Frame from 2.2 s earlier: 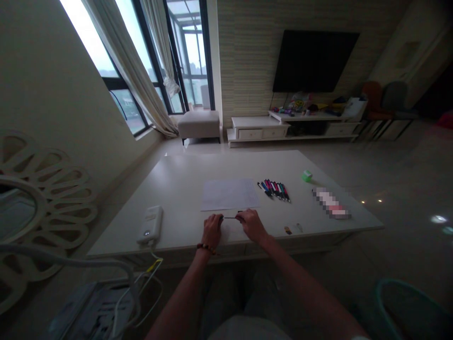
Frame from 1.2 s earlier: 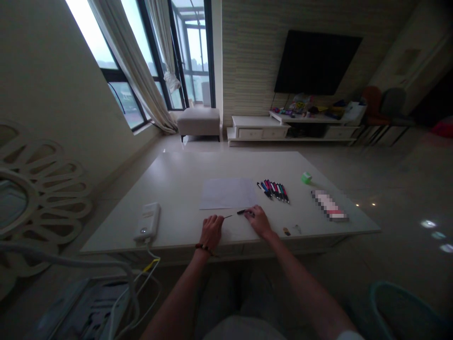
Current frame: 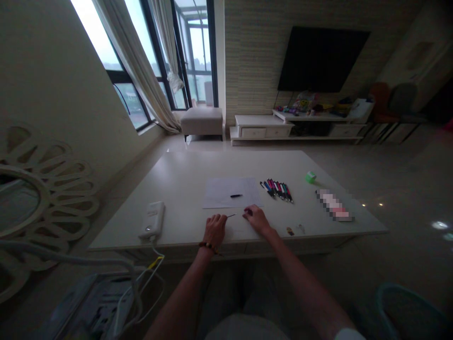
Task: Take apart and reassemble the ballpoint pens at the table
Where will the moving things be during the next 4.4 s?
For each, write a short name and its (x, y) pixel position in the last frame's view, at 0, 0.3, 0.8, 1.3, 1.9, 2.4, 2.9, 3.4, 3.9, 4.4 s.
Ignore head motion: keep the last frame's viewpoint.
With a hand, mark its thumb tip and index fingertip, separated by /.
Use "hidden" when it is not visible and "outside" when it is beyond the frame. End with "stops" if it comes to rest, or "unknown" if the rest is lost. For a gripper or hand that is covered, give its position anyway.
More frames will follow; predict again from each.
black pen grip section: (236, 195) (236, 195) (236, 195) (236, 195) (236, 195) (235, 196) (239, 209) (230, 215) hidden hidden
right hand: (245, 215)/(245, 213) (248, 215)/(248, 212) (249, 212)/(249, 213) (239, 213)/(237, 215) (232, 220)/(229, 216) (237, 196)/(236, 194) (242, 210)/(241, 208) (232, 216)/(231, 213) (230, 217)/(233, 220) (232, 212)/(234, 223)

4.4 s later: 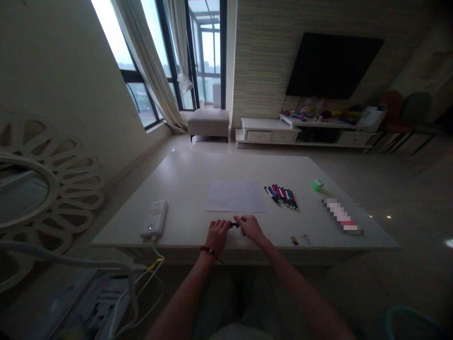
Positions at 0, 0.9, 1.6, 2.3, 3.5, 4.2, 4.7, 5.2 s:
green ballpoint pen: (233, 225) (234, 225) (233, 223) (233, 225) (252, 226) (269, 199) (265, 192) (257, 174)
left hand: (231, 227)/(231, 226) (232, 228)/(232, 227) (232, 228)/(232, 226) (232, 228)/(232, 227) (247, 218)/(253, 223) (219, 219)/(219, 208) stops
right hand: (235, 217)/(238, 228) (239, 221)/(242, 229) (238, 220)/(241, 230) (238, 221)/(240, 231) (253, 231)/(249, 225) (284, 183)/(279, 193) (271, 176)/(266, 181) (250, 170)/(249, 174)

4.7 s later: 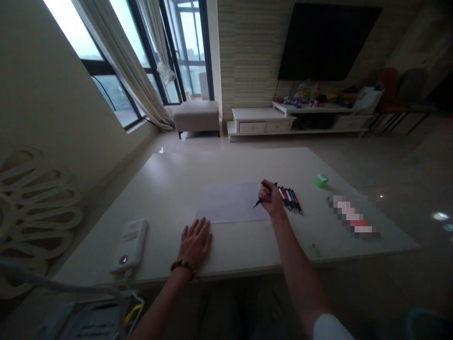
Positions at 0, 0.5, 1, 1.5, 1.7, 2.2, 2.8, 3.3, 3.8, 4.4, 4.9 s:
green ballpoint pen: (263, 197) (252, 175) (254, 176) (255, 176) (256, 176) (265, 192) (268, 195) stops
left hand: (210, 236)/(211, 222) (210, 236)/(211, 221) (210, 236)/(211, 221) (210, 237)/(210, 221) (210, 236)/(210, 221) (208, 235)/(209, 222) (197, 231)/(197, 222) (163, 247)/(162, 250) (159, 245)/(159, 247) stops
right hand: (269, 179)/(263, 185) (244, 171)/(243, 175) (246, 177)/(244, 180) (246, 177)/(243, 179) (248, 176)/(250, 171) (267, 196)/(269, 183) (319, 229)/(320, 230) (317, 229)/(319, 223) (313, 228)/(314, 218) stops

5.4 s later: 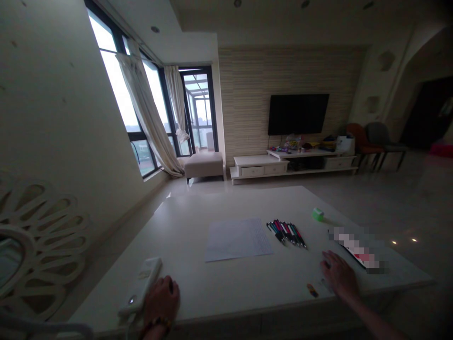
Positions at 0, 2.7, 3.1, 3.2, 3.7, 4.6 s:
bunch of colored ballpoint pens: (287, 233) (178, 259) (180, 240) (182, 242) (184, 247) (183, 247)
left hand: (174, 283)/(172, 287) (188, 248)/(186, 251) (188, 238)/(179, 234) (190, 238)/(177, 235) (193, 254)/(184, 242) unknown
right hand: (325, 262)/(323, 253) (280, 256)/(280, 243) (296, 254)/(295, 245) stops

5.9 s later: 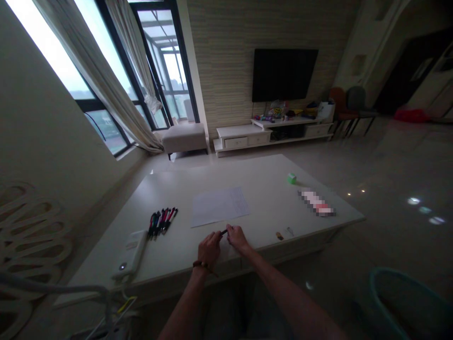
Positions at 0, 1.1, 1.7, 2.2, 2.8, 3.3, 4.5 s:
green ballpoint pen: (222, 234) (218, 234) (217, 232) (217, 233) (211, 234) stops
black pen grip section: hidden hidden hidden hidden (222, 228) (237, 221) (229, 218)
left hand: (220, 237)/(223, 235) (216, 237)/(218, 235) (215, 236)/(217, 234) (215, 236)/(217, 234) (214, 236)/(215, 237) (212, 235)/(214, 237) (209, 234)/(213, 234)
right hand: (226, 222)/(227, 235) (221, 230)/(224, 231) (221, 227)/(224, 230) (221, 228)/(223, 230) (226, 226)/(227, 225) (240, 222)/(240, 220) (232, 217)/(232, 215)

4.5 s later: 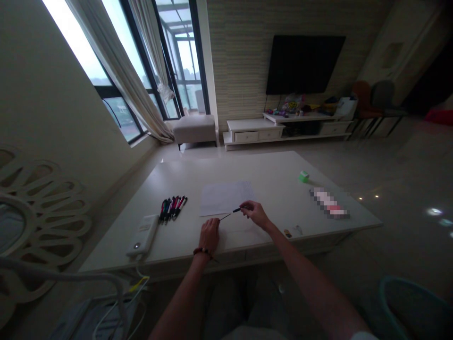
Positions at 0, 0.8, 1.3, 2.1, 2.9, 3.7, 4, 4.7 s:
black pen grip section: (238, 210) (237, 210) (234, 212) (247, 212) stops
thin pen refill: (226, 216) (225, 216) (225, 217) (227, 221) (231, 223) (237, 219) stops
left hand: (217, 224)/(220, 224) (217, 224)/(220, 224) (217, 224)/(220, 224) (217, 225)/(221, 223) (220, 225)/(224, 221) (197, 231)/(198, 225) (183, 233)/(183, 230) (214, 222)/(219, 216)
right hand: (241, 209)/(240, 208) (240, 209)/(240, 208) (237, 212)/(236, 210) (249, 213)/(248, 211) (242, 224)/(241, 224) (284, 217)/(284, 218) (289, 217)/(288, 217) (242, 218)/(241, 219)

